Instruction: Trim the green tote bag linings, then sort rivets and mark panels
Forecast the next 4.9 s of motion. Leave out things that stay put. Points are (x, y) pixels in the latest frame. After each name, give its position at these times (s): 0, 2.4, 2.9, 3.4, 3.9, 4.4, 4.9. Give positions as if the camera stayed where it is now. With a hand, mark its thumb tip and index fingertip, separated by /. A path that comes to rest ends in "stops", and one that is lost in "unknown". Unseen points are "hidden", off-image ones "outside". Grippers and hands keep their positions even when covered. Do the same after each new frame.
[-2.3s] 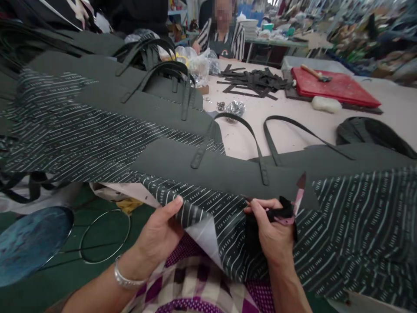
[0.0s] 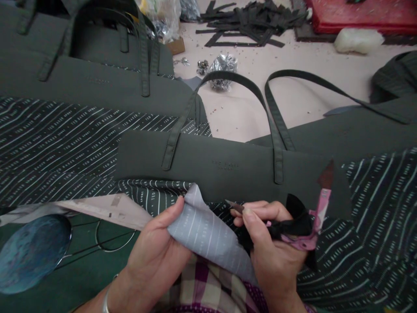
pink-handled scissors wrapped in black cloth: (290, 229) hidden hidden (299, 237) (293, 242) (288, 243) (283, 244)
green tote panel with striped lining: (222, 200) (91, 117) stops
green tote panel with striped lining: (375, 183) hidden (254, 226) (216, 254) (229, 216) (226, 209) (222, 208)
left hand: (185, 198)/(200, 195) (353, 201)/(330, 184) (126, 163)/(134, 162) (147, 217)/(142, 213) (197, 199)/(206, 200) (196, 203)/(207, 202) (196, 207)/(205, 207)

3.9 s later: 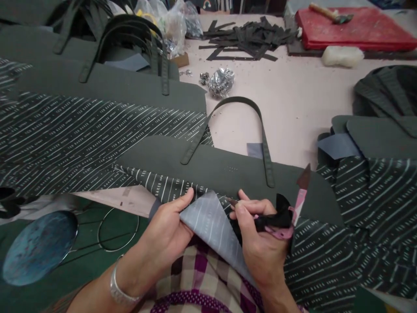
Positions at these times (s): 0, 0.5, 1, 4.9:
pink-handled scissors wrapped in black cloth: (274, 222) (270, 223) (265, 224) hidden
green tote panel with striped lining: (222, 200) (219, 202) (218, 203) (101, 122)
green tote panel with striped lining: (384, 191) (384, 191) (384, 191) (249, 162)
left hand: (196, 191)/(204, 192) (195, 194)/(205, 194) (195, 198)/(203, 198) (226, 111)/(221, 106)

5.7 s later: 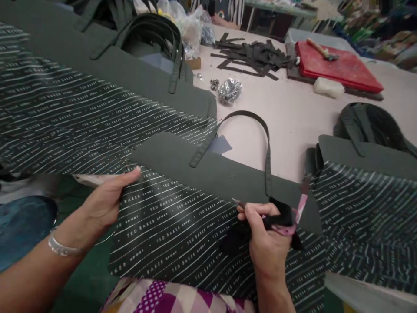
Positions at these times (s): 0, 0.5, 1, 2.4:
pink-handled scissors wrapped in black cloth: (278, 222) (266, 220) (266, 223) (272, 223)
green tote panel with striped lining: (215, 209) (221, 202) stops
left hand: (145, 170)/(146, 171) (197, 186)/(206, 190) (193, 189)/(206, 194) (191, 195)/(203, 193)
right hand: (249, 205)/(248, 212) (240, 206)/(239, 212) (239, 206)/(239, 213) (244, 208)/(245, 218)

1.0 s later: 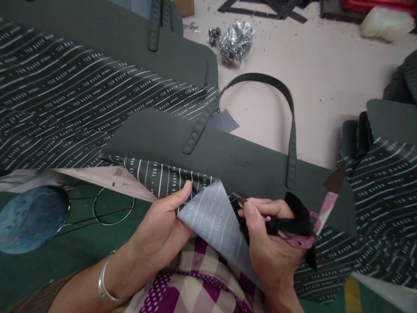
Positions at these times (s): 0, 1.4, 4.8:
right hand: (249, 203)/(249, 212) (255, 206)/(257, 218) unknown

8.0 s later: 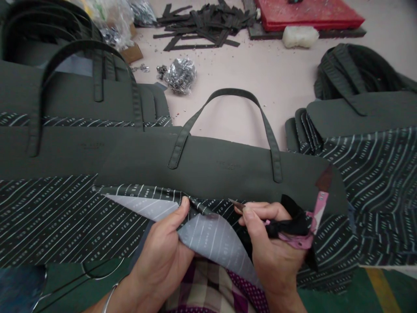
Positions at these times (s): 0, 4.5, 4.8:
pink-handled scissors wrapped in black cloth: (289, 229) (255, 221) (248, 223)
green tote panel with striped lining: (222, 202) (24, 161) (24, 161)
green tote panel with striped lining: (381, 165) hidden (207, 199)
right hand: (250, 208)/(251, 221) (223, 206)/(222, 214) (216, 208)/(215, 217)

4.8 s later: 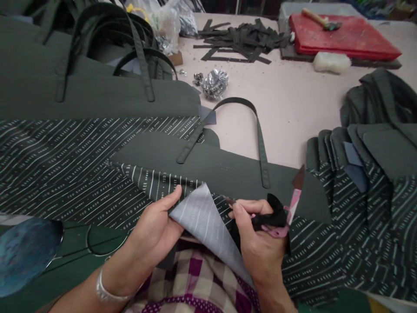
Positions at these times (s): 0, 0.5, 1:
pink-handled scissors wrapped in black cloth: (268, 223) (260, 217) (255, 215)
left hand: (184, 188)/(192, 186) (183, 194)/(193, 192) (186, 196)/(195, 195)
right hand: (239, 205)/(237, 212) (233, 201)/(231, 211) (228, 200)/(226, 210)

